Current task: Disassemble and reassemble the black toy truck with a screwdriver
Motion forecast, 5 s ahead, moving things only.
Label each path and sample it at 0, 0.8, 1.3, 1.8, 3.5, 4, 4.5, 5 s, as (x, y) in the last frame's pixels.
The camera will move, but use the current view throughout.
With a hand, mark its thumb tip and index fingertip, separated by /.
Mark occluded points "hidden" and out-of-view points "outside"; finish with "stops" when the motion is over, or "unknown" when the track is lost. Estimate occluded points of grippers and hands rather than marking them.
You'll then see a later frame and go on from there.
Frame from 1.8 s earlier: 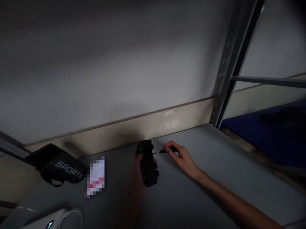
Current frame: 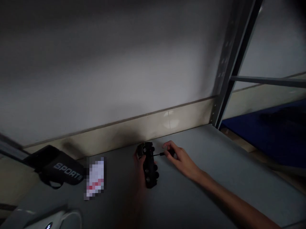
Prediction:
black toy truck: (149, 165) (150, 166) (149, 165) (149, 164) (149, 165) (142, 162) stops
small black screwdriver: (165, 153) (166, 153) (166, 153) (166, 153) (166, 151) (165, 152) (165, 158) (164, 166)
left hand: (145, 153)/(139, 148) (146, 153)/(140, 148) (146, 153)/(140, 148) (146, 153)/(140, 148) (147, 153)/(142, 149) (138, 152)/(144, 154) unknown
right hand: (165, 152)/(163, 150) (165, 152)/(163, 149) (166, 150)/(164, 148) (166, 151)/(164, 150) (166, 152)/(165, 151) (168, 153)/(165, 152) (167, 160)/(165, 159) (167, 168)/(161, 167)

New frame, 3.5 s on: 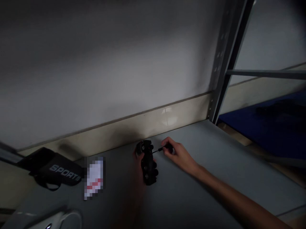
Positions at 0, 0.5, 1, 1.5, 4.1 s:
black toy truck: (148, 163) (141, 160) (140, 160) (140, 160) (136, 160)
small black screwdriver: (163, 148) (163, 149) (163, 156) (162, 164) (156, 167)
left hand: (145, 151)/(140, 147) (136, 151)/(143, 153) unknown
right hand: (164, 149)/(162, 149) (166, 150)/(163, 150) (165, 157)/(163, 156) (166, 165)/(159, 165) (156, 164)/(159, 165)

